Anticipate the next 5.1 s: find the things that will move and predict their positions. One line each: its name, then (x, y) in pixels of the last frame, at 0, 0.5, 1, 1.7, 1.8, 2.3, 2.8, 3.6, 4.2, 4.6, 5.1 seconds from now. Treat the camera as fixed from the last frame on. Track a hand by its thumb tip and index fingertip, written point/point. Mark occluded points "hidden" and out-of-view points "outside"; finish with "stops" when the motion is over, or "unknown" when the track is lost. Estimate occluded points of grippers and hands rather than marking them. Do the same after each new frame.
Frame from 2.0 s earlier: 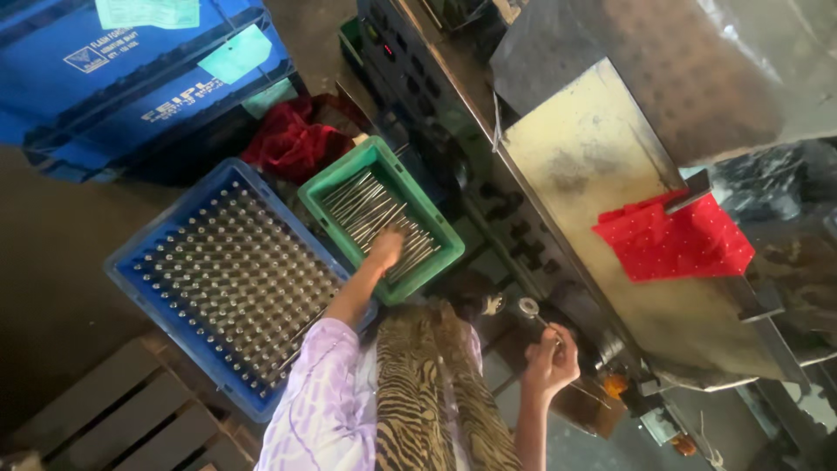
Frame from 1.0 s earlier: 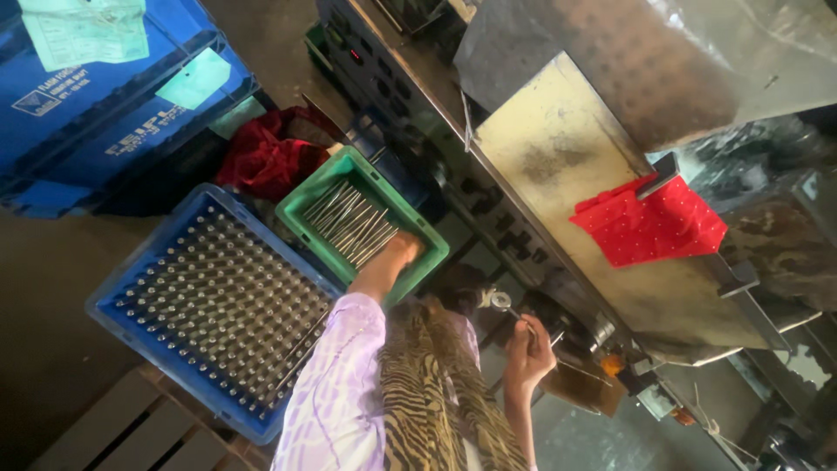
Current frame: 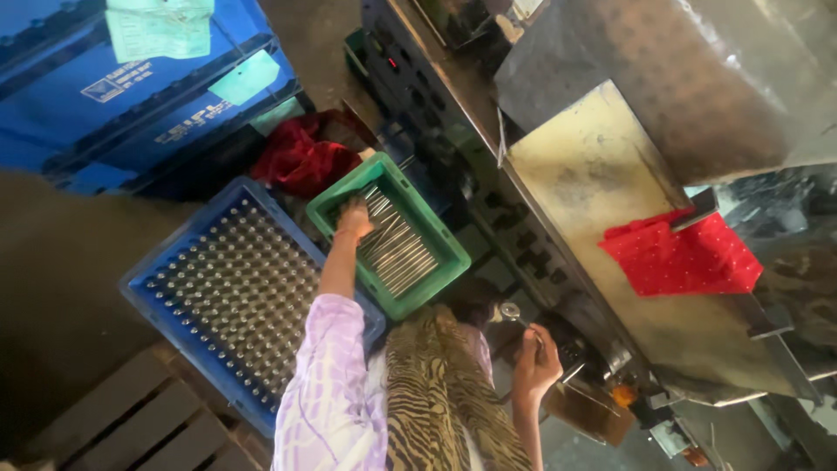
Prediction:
metal ring clamp with screw: (510, 311) (509, 305) (509, 311) (512, 314) (517, 317) (525, 323) (524, 326) (504, 326) (471, 332) (465, 320) (510, 341)
small metal hex key: (539, 343) (539, 338) (537, 345) (536, 350) (541, 354) (547, 363) (547, 363) (530, 360) (501, 364) (500, 343) (535, 361)
shiny steel rod: hidden hidden hidden hidden hidden hidden hidden hidden hidden (445, 315) (500, 352)
left hand: (379, 222)/(366, 187) (382, 221)/(384, 208) (395, 232)/(395, 229) (422, 223)/(422, 219) (420, 216)/(419, 211) (439, 244)/(438, 242) (451, 269)/(452, 263) (377, 269)/(374, 268) (339, 331)/(339, 330) (446, 318)/(448, 285) (520, 358)/(520, 333)
right hand: (529, 334)/(532, 327) (528, 327)/(532, 321) (527, 333)/(531, 327) (528, 339)/(534, 333) (533, 343)/(538, 337) (540, 353)/(544, 348) (538, 354)/(542, 346) (520, 349)/(523, 341) (488, 355)/(493, 344) (501, 345)/(495, 331) (540, 375)/(533, 363)

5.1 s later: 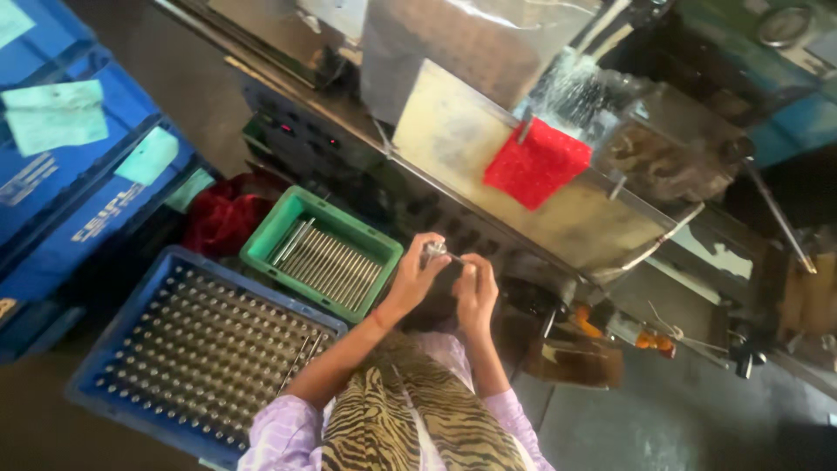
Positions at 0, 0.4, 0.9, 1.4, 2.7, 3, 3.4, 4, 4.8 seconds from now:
metal ring clamp with screw: (433, 250) (451, 241) (498, 233) (598, 174) hidden hidden (544, 39) (534, 32) (530, 27)
metal ring clamp with screw: hidden hidden hidden (541, 26) (541, 26) (541, 26) (541, 27) (530, 35) (570, 61)
small metal hex key: (462, 262) (479, 255) (525, 257) hidden hidden hidden hidden hidden hidden
shiny steel rod: hidden hidden (572, 46) (572, 46) (572, 46) (572, 46) (562, 48) (551, 45) (568, 76)
shiny steel rod: (426, 258) (446, 246) (492, 237) (588, 180) (568, 90) (565, 77) (559, 70) (562, 45) (560, 47)
long metal machine lever: (781, 216) (781, 216) (781, 216) (781, 216) (781, 216) (781, 216) (747, 200) (755, 191) (769, 196)
left hand: (443, 255)/(435, 236) (471, 249)/(465, 234) (523, 243)/(515, 235) (618, 181)/(616, 173) (587, 42)/(579, 45) (579, 30)/(573, 31) (573, 26)/(560, 22) (573, 24)/(551, 20) (593, 66)/(586, 75)
right hand: (469, 269)/(462, 265) (496, 257)/(478, 272) (525, 259)/(528, 257) (604, 208)/(611, 201) outside (792, 211)/(796, 234) (778, 224)/(765, 250) (782, 222)/(769, 242) (620, 312)/(612, 312)

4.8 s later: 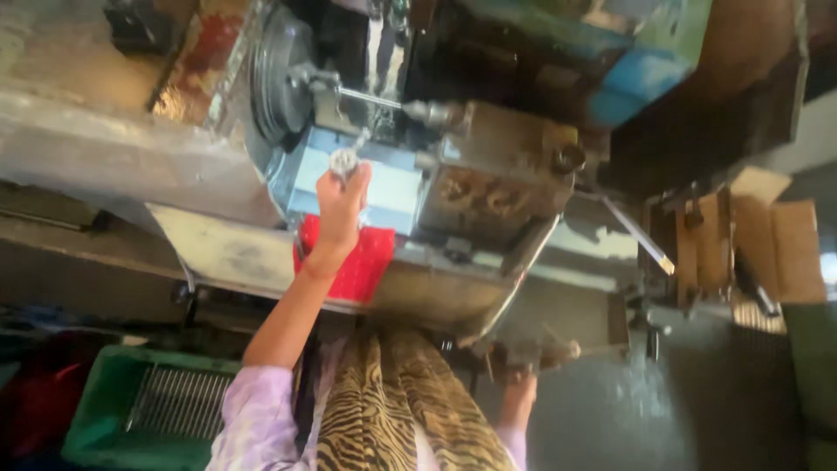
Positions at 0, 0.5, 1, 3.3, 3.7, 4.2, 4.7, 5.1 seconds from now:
metal ring clamp with screw: (343, 162) (210, 339) (199, 378) (189, 424) (159, 448) outside (147, 423) (271, 386)
small metal hex key: hidden hidden hidden (252, 396) (181, 451) (168, 447) (187, 427) (308, 403)
shiny steel rod: (345, 183) (280, 287) (224, 376) hidden hidden hidden (155, 440) (212, 459)
left hand: (366, 168)/(363, 179) (222, 335)/(222, 353) (165, 373)/(168, 351) (198, 413)/(206, 432) (162, 435)/(173, 457) (136, 461)/outside (155, 439)/(160, 434) (213, 469)/(215, 470)
right hand: (531, 358)/(525, 356) (464, 268)/(476, 266) (276, 364)/(280, 354) (265, 392)/(273, 398) (183, 443)/(191, 454) (165, 448)/(164, 450) (169, 424)/(171, 418) (294, 401)/(301, 394)

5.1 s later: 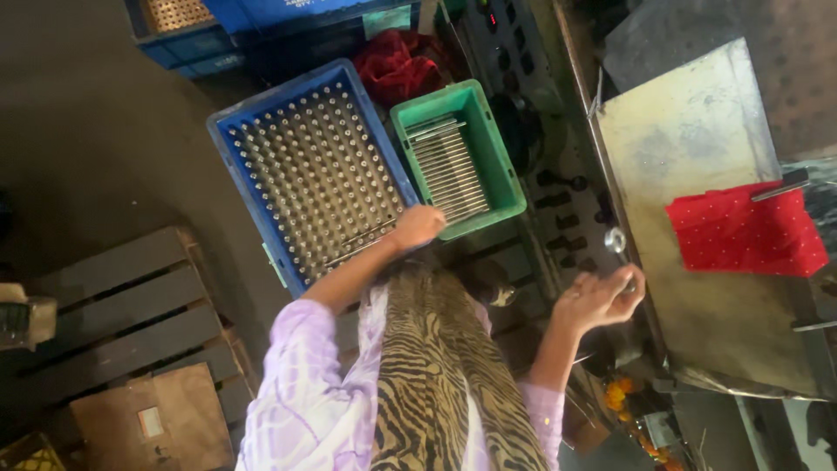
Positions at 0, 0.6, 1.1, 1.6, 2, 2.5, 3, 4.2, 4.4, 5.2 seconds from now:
metal ring clamp with screw: (615, 241) (563, 255) (536, 235) (526, 268) (544, 243) (568, 278) (592, 281) (827, 233) outside outside
small metal hex key: (630, 281) (584, 291) (562, 265) (561, 273) (560, 280) (581, 317) (590, 314) hidden hidden hidden
shiny steel rod: hidden (398, 210) (517, 246) (508, 252) (500, 257) (549, 282) (536, 288) (743, 254) outside (836, 177)
left hand: (445, 224)/(440, 225) (399, 219)/(395, 219) (521, 248)/(538, 216) (520, 280)/(536, 260) (557, 259)/(554, 256) (575, 304)/(579, 287) (599, 302)/(604, 292) (836, 246)/(831, 245) outside outside
right hand: (628, 269)/(629, 270) (577, 281)/(580, 278) (560, 259)/(555, 250) (550, 273)/(538, 285) (566, 282)/(561, 282) (584, 322)/(582, 311) (583, 321)/(580, 324) (827, 360)/(827, 367) outside outside

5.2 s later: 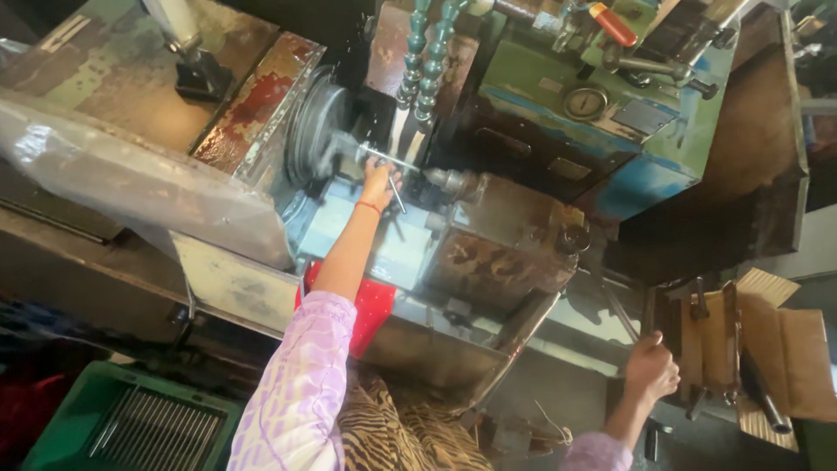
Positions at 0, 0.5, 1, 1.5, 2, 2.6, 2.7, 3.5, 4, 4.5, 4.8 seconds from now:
metal ring clamp with screw: (351, 145) (388, 142) (375, 152) (357, 152) (353, 125) (245, 334) (204, 372) outside (78, 468) (201, 460) (215, 469)
metal ring clamp with screw: (379, 183) (386, 144) (373, 152) (365, 148) hidden hidden hidden hidden hidden hidden hidden
small metal hex key: hidden hidden hidden hidden hidden hidden hidden (148, 446) (139, 461) (251, 455) (263, 461)
shiny steel rod: (388, 158) (412, 169) (397, 175) (385, 163) (374, 143) hidden hidden hidden (134, 456) hidden hidden
shiny steel rod: (395, 191) (405, 174) (403, 174) (393, 161) (396, 161) (396, 161) (396, 161) hidden hidden hidden hidden
left hand: (395, 152)/(384, 143) (418, 147)/(402, 135) (403, 149)/(390, 144) (389, 142)/(365, 136) (380, 122)/(368, 123) (264, 331)/(253, 337) (223, 374)/(205, 376) (101, 468)/outside (144, 455)/(154, 458) outside outside
right hand: (660, 326)/(654, 348) (673, 318)/(661, 338) (671, 316)/(662, 334) (658, 325)/(651, 344) (624, 413)/(615, 413) (499, 434)/(491, 434) (418, 406)/(413, 403) (146, 438)/(153, 454) (109, 466)/(117, 455) (230, 458)/(246, 441) (243, 467)/(256, 450)

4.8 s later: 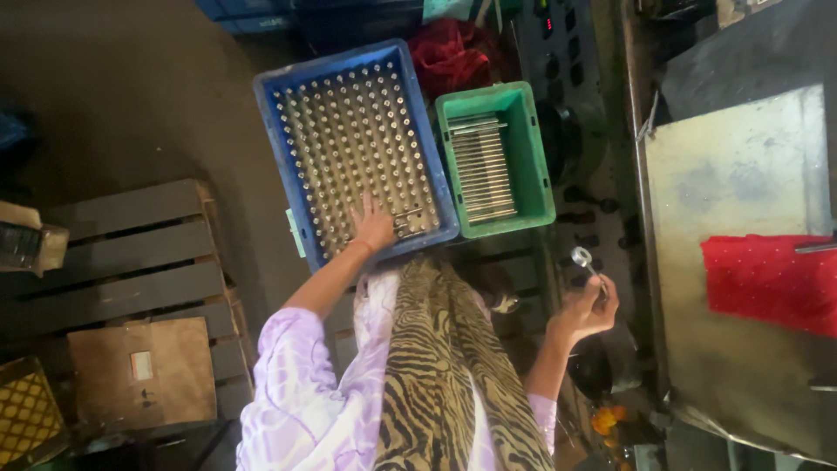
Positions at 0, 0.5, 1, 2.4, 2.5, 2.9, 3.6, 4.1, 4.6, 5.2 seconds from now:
metal ring clamp with screw: (581, 256) (557, 255) (535, 221) (550, 242) (548, 244) (552, 257) (583, 275) (592, 296) (637, 266) hidden
small metal hex key: (603, 289) (580, 285) (569, 252) (567, 278) (565, 282) (569, 294) (578, 321) (590, 336) (662, 347) hidden
shiny steel rod: hidden (393, 199) (516, 227) (501, 268) (498, 268) (515, 275) (531, 284) (571, 298) (579, 269) outside
left hand: (393, 235)/(389, 219) (400, 206)/(399, 202) (520, 228)/(528, 208) (552, 234)/(555, 250) (554, 233)/(555, 253) (562, 278)/(569, 268) (585, 297)/(594, 287) (600, 320)/(602, 308) (643, 284)/(640, 278) outside
right hand: (594, 277)/(598, 276) (570, 276)/(575, 272) (567, 249)/(565, 239) (572, 282)/(567, 279) (568, 283)/(567, 281) (567, 297)/(574, 293) (568, 324)/(563, 332) (573, 343)/(574, 343) (651, 344)/(658, 363) outside

